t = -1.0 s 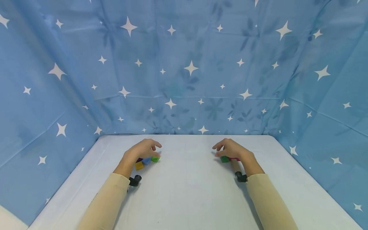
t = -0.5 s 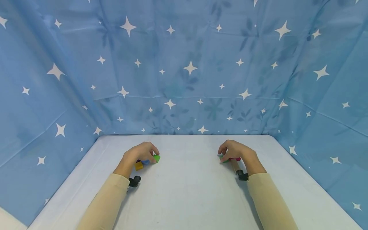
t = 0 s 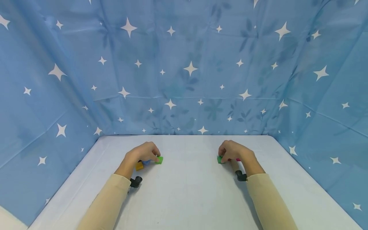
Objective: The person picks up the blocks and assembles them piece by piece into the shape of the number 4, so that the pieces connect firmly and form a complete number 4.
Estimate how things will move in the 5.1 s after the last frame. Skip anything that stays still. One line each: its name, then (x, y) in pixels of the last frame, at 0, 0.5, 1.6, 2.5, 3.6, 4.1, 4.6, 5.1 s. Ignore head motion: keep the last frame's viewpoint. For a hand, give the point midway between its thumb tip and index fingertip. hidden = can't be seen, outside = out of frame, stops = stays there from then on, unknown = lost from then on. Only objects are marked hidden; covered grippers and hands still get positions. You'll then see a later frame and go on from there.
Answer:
light green square block: (159, 160) (167, 164) (180, 173) (183, 179) (187, 185) stops
dark green square block: (221, 160) (213, 160) (202, 162) (198, 163) (192, 168) (189, 173) (188, 175) (188, 176)
left hand: (162, 160) (170, 165) (182, 173) (183, 178) (187, 183) (185, 184) (185, 188) (186, 188)
right hand: (224, 161) (216, 160) (205, 162) (202, 164) (195, 169) (193, 173) (193, 175) (192, 177)

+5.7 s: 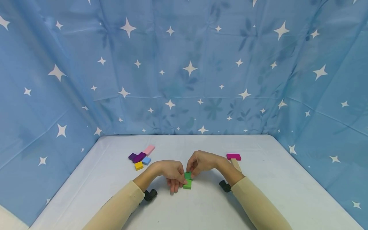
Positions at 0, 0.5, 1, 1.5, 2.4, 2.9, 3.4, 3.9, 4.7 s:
left hand: (186, 187) (186, 187) (186, 188) (187, 187) (186, 182) (186, 182) (179, 165) (169, 151) (161, 149)

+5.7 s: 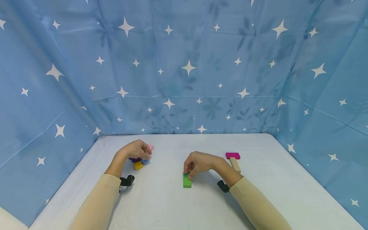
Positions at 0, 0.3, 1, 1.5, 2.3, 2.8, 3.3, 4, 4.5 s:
long purple block: (136, 160) (136, 160) (136, 160) (136, 160) (138, 158) (138, 158) (142, 149) (153, 153) (158, 156)
left hand: (152, 157) (150, 159) (149, 160) (147, 156) (144, 156) (143, 157) (147, 150) (159, 153) (163, 157)

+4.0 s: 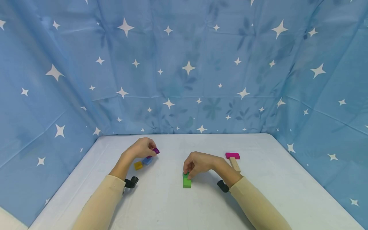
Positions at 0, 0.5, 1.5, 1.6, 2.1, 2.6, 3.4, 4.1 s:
light blue square block: (147, 161) (147, 161) (147, 161) (147, 161) (147, 161) (147, 161) (154, 153) (179, 163)
long purple block: (153, 153) (157, 156) (160, 162) (160, 162) (157, 162) stops
left hand: (159, 153) (163, 157) (166, 162) (166, 163) (162, 158) (152, 161) (158, 152) (182, 164)

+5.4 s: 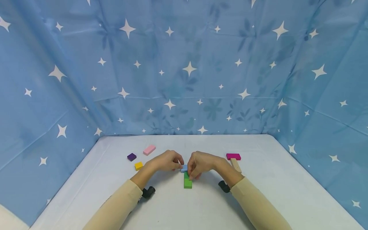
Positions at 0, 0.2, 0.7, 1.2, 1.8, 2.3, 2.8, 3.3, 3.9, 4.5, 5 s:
left hand: (185, 168) (186, 167) (188, 168) (189, 169) (189, 169) (187, 170) (190, 176) stops
right hand: (192, 179) (193, 179) (193, 179) (193, 179) (193, 179) (193, 179) (193, 179) (193, 178) (204, 163) (215, 161) (225, 158)

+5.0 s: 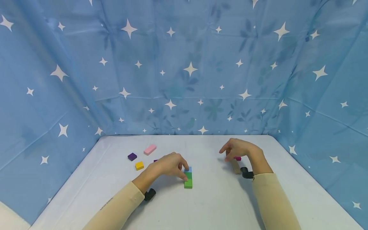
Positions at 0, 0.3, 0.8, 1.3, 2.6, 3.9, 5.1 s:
long natural wood block: (236, 167) (236, 167) (236, 167) (224, 165) (204, 165) (193, 163) (193, 165)
right hand: (226, 158) (231, 159) (238, 165) (226, 165) (208, 167) (197, 165) (197, 168)

